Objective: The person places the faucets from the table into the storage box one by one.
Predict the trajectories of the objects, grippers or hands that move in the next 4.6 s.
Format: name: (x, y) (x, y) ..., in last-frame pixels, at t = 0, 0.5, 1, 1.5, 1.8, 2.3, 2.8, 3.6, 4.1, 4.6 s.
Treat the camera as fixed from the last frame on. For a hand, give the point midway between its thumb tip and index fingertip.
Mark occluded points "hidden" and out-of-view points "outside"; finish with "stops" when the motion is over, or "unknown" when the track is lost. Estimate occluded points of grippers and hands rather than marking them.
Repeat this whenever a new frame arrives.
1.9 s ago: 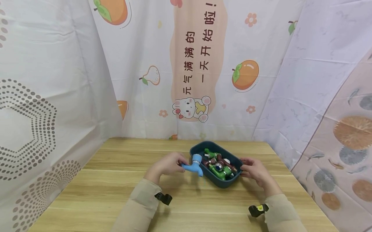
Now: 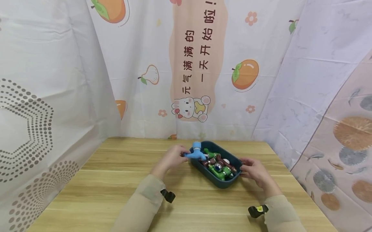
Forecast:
blue plastic faucet: (196, 153) (200, 149) (203, 146) (206, 142) (208, 141) (209, 143) (207, 146) (203, 153) stops
left hand: (188, 158) (192, 154) (196, 150) (200, 146) (201, 146) (201, 148) (200, 151) (199, 150) (195, 143) (187, 141)
right hand: (240, 166) (240, 166) (240, 166) (240, 166) (240, 166) (240, 166) (240, 166) (240, 166) (241, 160) (243, 149)

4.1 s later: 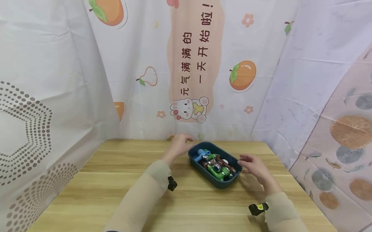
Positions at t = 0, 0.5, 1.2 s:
left hand: (193, 144) (185, 142) (173, 148)
right hand: (239, 160) (241, 150) (241, 149)

